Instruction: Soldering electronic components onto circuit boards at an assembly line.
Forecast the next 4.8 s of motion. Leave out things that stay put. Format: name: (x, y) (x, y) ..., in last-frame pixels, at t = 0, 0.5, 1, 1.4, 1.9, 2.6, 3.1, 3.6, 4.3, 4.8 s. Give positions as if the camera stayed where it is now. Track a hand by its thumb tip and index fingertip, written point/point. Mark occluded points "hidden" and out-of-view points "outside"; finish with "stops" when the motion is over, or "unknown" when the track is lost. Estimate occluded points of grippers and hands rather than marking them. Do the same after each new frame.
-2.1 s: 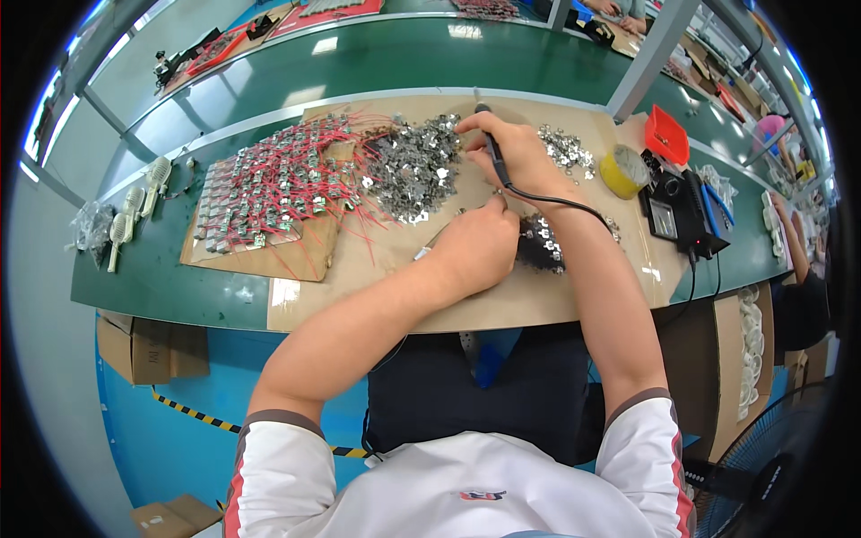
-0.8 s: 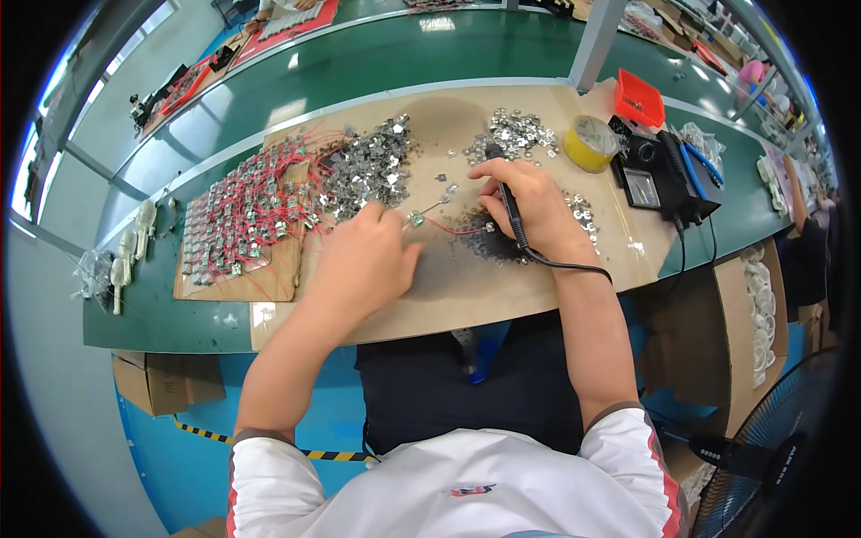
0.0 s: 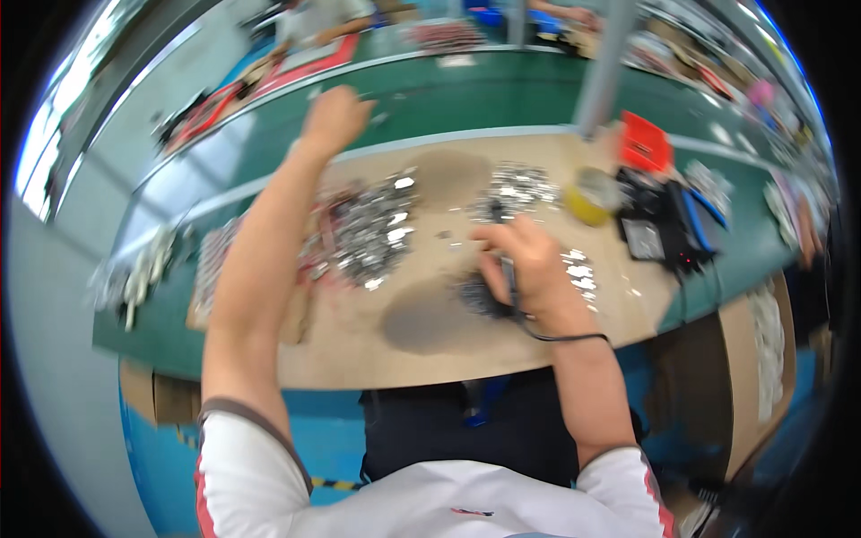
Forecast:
black soldering iron: (507, 262) (514, 265) (512, 265) (487, 271) (497, 267) (558, 295) (548, 313) (544, 312) (544, 310) (452, 361)
small motor wired to a green circuit board: (378, 117) (408, 93) stops
small motor wired to a green circuit board: hidden hidden (204, 292) (142, 289) (440, 350) (447, 358) (447, 358) (447, 358) (447, 358) (428, 357)
left hand: (373, 106)/(349, 116) (247, 274)/(245, 267) (205, 297)/(201, 289) (156, 284)/(154, 280) (390, 334)/(392, 315) (434, 244)/(429, 245) (452, 273)/(447, 270) (456, 274)/(449, 269) (458, 274)/(451, 268) (402, 235)/(412, 235)
right hand: (494, 258)/(480, 237) (499, 263)/(482, 243) (500, 261)/(483, 242) (487, 267)/(468, 250) (486, 270)/(470, 253) (536, 289)/(537, 260) (525, 298)/(522, 284) (523, 297)/(517, 284) (523, 296)/(516, 283) (448, 375)/(440, 352)

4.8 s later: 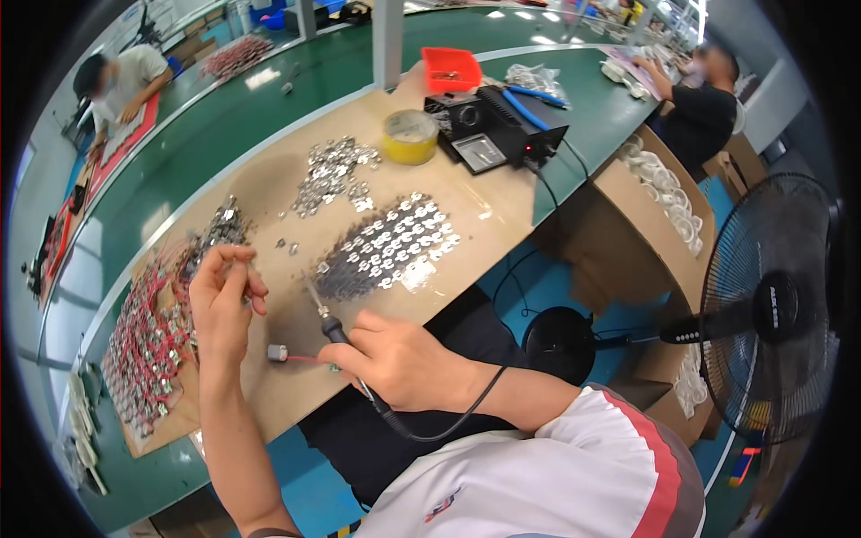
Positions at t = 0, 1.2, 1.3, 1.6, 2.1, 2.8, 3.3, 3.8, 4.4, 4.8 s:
black soldering iron: (347, 355) (371, 297) (364, 301) (379, 278) (407, 268) (407, 269) (404, 269) (427, 261) (364, 289) (366, 281)
small motor wired to a green circuit board: (327, 363) (315, 291) (308, 293) (325, 302) (339, 307) (339, 308) (339, 309) (338, 311) (322, 310) (320, 309)
left hand: (244, 262)/(253, 257) (308, 286)/(306, 292) (310, 283)/(308, 288) (312, 282)/(304, 278) (309, 273)/(305, 274) (311, 274)/(305, 274) (313, 272)/(306, 272) (311, 272)/(307, 274) (309, 279)/(303, 280) (307, 280)/(302, 280)
right hand: (354, 370)/(330, 352) (346, 300)/(330, 279) (344, 306)/(327, 286) (361, 294)/(348, 250) (377, 269)/(368, 251) (379, 271)/(367, 256) (379, 271)/(367, 257) (395, 260)/(385, 240) (362, 286)/(338, 274) (356, 277)/(337, 265)

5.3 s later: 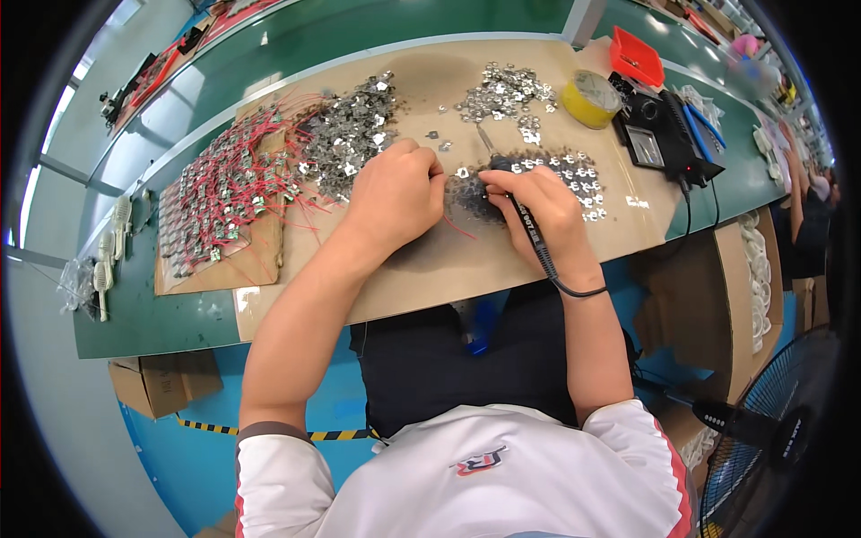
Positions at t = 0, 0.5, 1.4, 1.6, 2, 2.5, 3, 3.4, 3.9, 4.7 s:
black soldering iron: (519, 208) (572, 204) (568, 256) (565, 257) (563, 258) (560, 261) (562, 247) (553, 214) (562, 204) (586, 237)
small motor wired to a green circuit board: (448, 215) (452, 211) (451, 220) (458, 217) (453, 223) (456, 228) (438, 215) (425, 206) (409, 195) (467, 221)
thin solder wire: hidden (370, 292) hidden hidden hidden hidden hidden hidden hidden (360, 308)
left hand: (439, 177)/(432, 176) (451, 144)/(442, 139) (457, 199)/(452, 198) (458, 201)/(452, 200) (458, 201)/(452, 201) (457, 204)/(455, 202) (448, 196)/(442, 195) (436, 164)/(426, 163) (441, 140)/(455, 145) (459, 223)/(461, 211)
right hand: (503, 195)/(493, 176) (550, 198)/(551, 170) (530, 231)/(532, 218) (529, 231)/(532, 219) (529, 231)/(531, 219) (526, 235)/(527, 220) (526, 222)/(531, 208) (519, 183)/(526, 168) (532, 179)/(547, 162) (557, 217)/(556, 203)

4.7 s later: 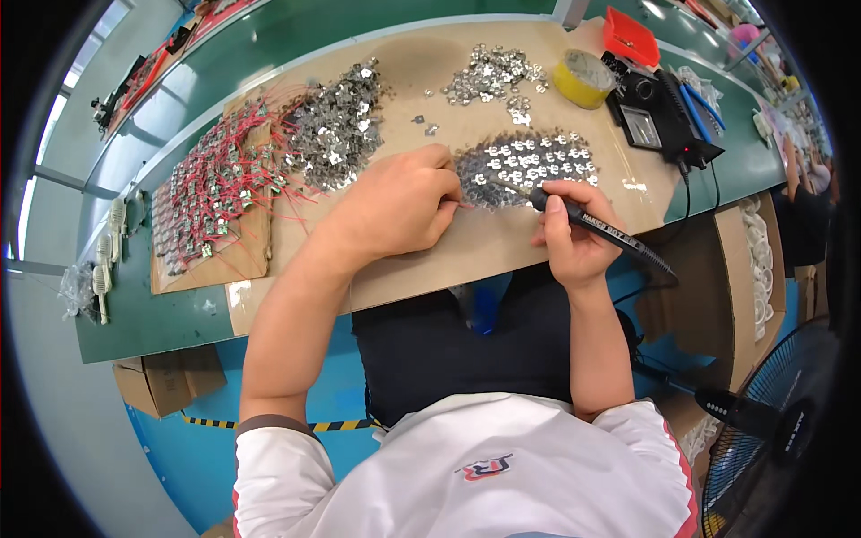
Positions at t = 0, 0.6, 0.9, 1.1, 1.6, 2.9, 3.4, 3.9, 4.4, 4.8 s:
black soldering iron: (581, 218) (576, 214) (571, 214) (572, 213) (574, 213) (421, 77) (454, 86) (504, 128) (496, 139) (486, 145)
small motor wired to a green circuit board: (457, 203) (457, 180) (460, 180) (464, 179) (465, 179) hidden hidden hidden (407, 163) (408, 135)
thin solder wire: (350, 296) (367, 291) (365, 295) (368, 295) (369, 298) (382, 313) (384, 313) (375, 310) (344, 274) (321, 245)
left hand: (449, 205)/(451, 194) (454, 187)/(448, 183) (456, 181)/(449, 180) (458, 178)/(451, 175) (460, 180)/(452, 175) (460, 191)/(459, 180) (463, 192)/(463, 182) (464, 184)/(459, 182) (412, 185)/(399, 176) (354, 173)/(341, 179)
right hand: (550, 197)/(549, 183) (547, 197)/(544, 181) (545, 196)/(540, 182) (541, 200)/(539, 186) (545, 197)/(542, 182) (398, 88)/(381, 65) (434, 104)/(414, 75) (485, 124)/(466, 101) (480, 132)/(463, 110) (481, 132)/(463, 116)

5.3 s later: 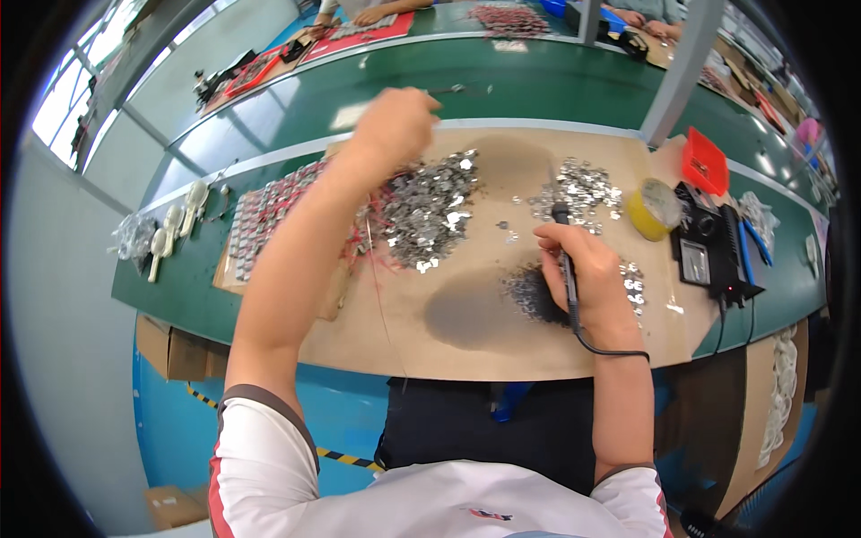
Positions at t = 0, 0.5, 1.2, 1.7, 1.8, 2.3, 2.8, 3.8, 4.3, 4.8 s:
black soldering iron: (566, 264) (561, 273) (563, 267) (563, 267) (560, 267) (567, 272) (595, 329) (581, 339) (582, 338) (594, 327)
small motor wired to a green circuit board: (456, 89) (516, 105) stops
small motor wired to a green circuit board: hidden hidden (238, 242) (260, 225) (366, 279) (492, 343) stops
thin solder wire: (374, 269) hidden hidden hidden hidden hidden (417, 345) hidden hidden (425, 346)
left hand: (436, 125)/(435, 111) (254, 231)/(254, 226) (237, 245)/(237, 240) (252, 236)/(251, 223) (333, 280)/(337, 263) (489, 252)/(477, 230) (504, 249)/(495, 248) (499, 265)/(493, 262) (497, 255)/(487, 251) (504, 262)/(499, 260)
right hand: (553, 255)/(547, 234) (545, 260)/(536, 246) (557, 265)/(544, 246) (550, 264)/(541, 245) (548, 266)/(536, 246) (553, 266)/(541, 241) (574, 308)/(577, 287) (550, 308)/(557, 298) (554, 309)/(556, 298) (573, 307)/(572, 290)

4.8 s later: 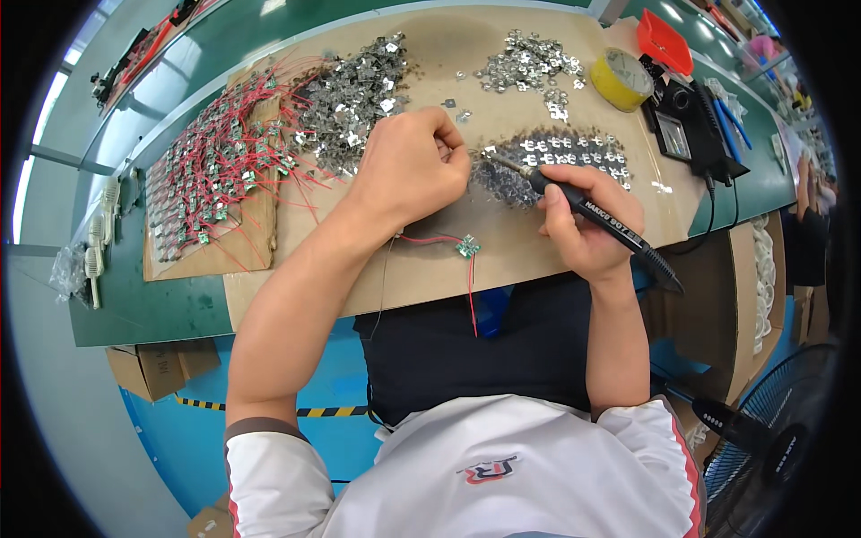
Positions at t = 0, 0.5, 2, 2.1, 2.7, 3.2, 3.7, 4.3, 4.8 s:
black soldering iron: (587, 207) (585, 204) (489, 241) (501, 223) (522, 218) (594, 210) (582, 213) stops
small motor wired to a green circuit board: (467, 246) (467, 246) (467, 212) (471, 202) (460, 174) (469, 199) (471, 188) stops
thin solder wire: (386, 269) (389, 269) hidden hidden hidden (379, 286) stops
left hand: (458, 149)/(451, 147) (465, 150)/(456, 148) (447, 219)/(452, 213) (452, 204)/(461, 197) (453, 163)/(447, 169) (461, 160)/(453, 158) (463, 156)/(454, 150) stops
right hand: (557, 187)/(551, 166) (555, 184)/(549, 165) (478, 231)/(482, 196) (483, 213)/(487, 180) (496, 203)/(500, 172) (563, 195)/(563, 158) (551, 186)/(547, 167) stops

